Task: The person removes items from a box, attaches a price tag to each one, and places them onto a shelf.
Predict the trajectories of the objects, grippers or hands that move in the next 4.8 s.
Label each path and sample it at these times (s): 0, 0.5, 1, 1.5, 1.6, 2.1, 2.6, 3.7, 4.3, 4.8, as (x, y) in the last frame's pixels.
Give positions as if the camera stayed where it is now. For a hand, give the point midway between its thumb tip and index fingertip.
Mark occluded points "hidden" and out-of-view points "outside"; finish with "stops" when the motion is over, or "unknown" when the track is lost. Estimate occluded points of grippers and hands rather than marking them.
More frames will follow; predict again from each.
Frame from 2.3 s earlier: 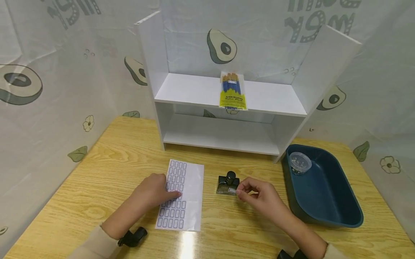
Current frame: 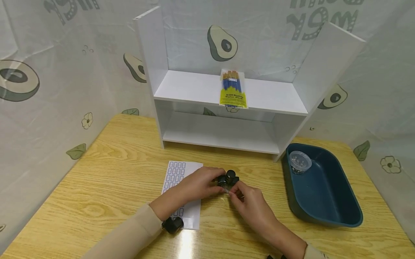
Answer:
black perfume bottle: (228, 181) (228, 181) (227, 181) (228, 181) (228, 180) (227, 180) (227, 181) (228, 180) (215, 156) (205, 135)
small blue-bordered price sticker: (226, 190) (227, 189) (229, 189) (227, 189) (227, 189) (226, 189) hidden hidden (213, 163) (203, 141)
left hand: (230, 186) (229, 185) (228, 185) (228, 185) (229, 184) (229, 183) (195, 150) (163, 114) stops
right hand: (233, 195) (233, 194) (239, 180) (231, 184) (231, 183) (234, 183) (233, 184) (234, 182) (222, 159) (213, 137)

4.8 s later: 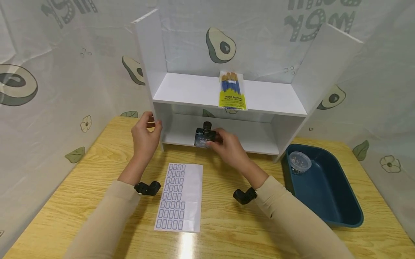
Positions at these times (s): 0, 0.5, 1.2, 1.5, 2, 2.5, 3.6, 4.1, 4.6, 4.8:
clear round tub of pins: (299, 163) (299, 163) (299, 163) (299, 163) (299, 163) (299, 163) (298, 162) (306, 155) (273, 163) (253, 170)
right hand: (212, 139) (208, 133) (207, 133) (210, 134) (243, 159) (301, 161) (303, 159) (310, 153) (277, 161) (255, 169)

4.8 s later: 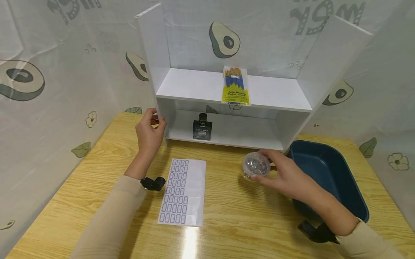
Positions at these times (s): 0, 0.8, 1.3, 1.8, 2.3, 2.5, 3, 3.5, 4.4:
clear round tub of pins: (255, 166) (236, 177) stops
sheet of price stickers: (184, 191) (184, 191) (184, 191) (184, 197) (188, 210) (196, 213) (219, 156) (212, 145) (199, 151)
small blue-bordered price sticker: hidden hidden hidden hidden hidden hidden (234, 164) (230, 152) (229, 158)
left hand: (166, 115) (167, 116) (171, 148) (188, 172) (188, 178) (193, 181) (195, 145) (217, 156) (227, 160)
right hand: (258, 165) (238, 175) (235, 176) (236, 174) (241, 168) (246, 159) (249, 155) (249, 151) (238, 158)

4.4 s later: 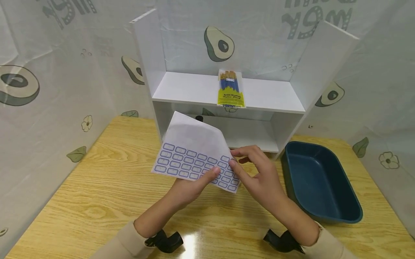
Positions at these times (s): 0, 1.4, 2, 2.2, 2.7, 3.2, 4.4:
sheet of price stickers: (196, 153) (198, 146) (190, 161) (190, 176) (186, 196) (187, 199) (187, 199)
small blue-bordered price sticker: (225, 159) (222, 162) (237, 170) (239, 178) (237, 187) (236, 191) (232, 188)
left hand: (223, 161) (215, 160) (192, 167) (189, 177) (182, 199) (175, 201) (232, 175)
right hand: (234, 160) (232, 168) (244, 174) (245, 180) (245, 189) (244, 193) (239, 192)

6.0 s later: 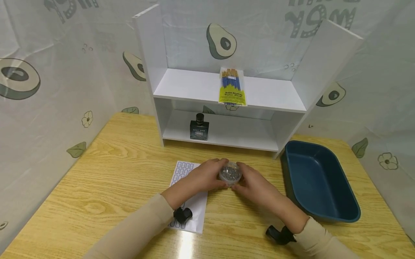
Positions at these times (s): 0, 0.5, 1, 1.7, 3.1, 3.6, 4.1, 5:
clear round tub of pins: (230, 174) (230, 174) (230, 175) (230, 173) (234, 172) (247, 143) (249, 135) (248, 135)
left hand: (233, 174) (233, 173) (232, 173) (166, 126) (164, 113) stops
right hand: (237, 175) (237, 173) (235, 174) (236, 171) (239, 170) (254, 142) (255, 133) (254, 133)

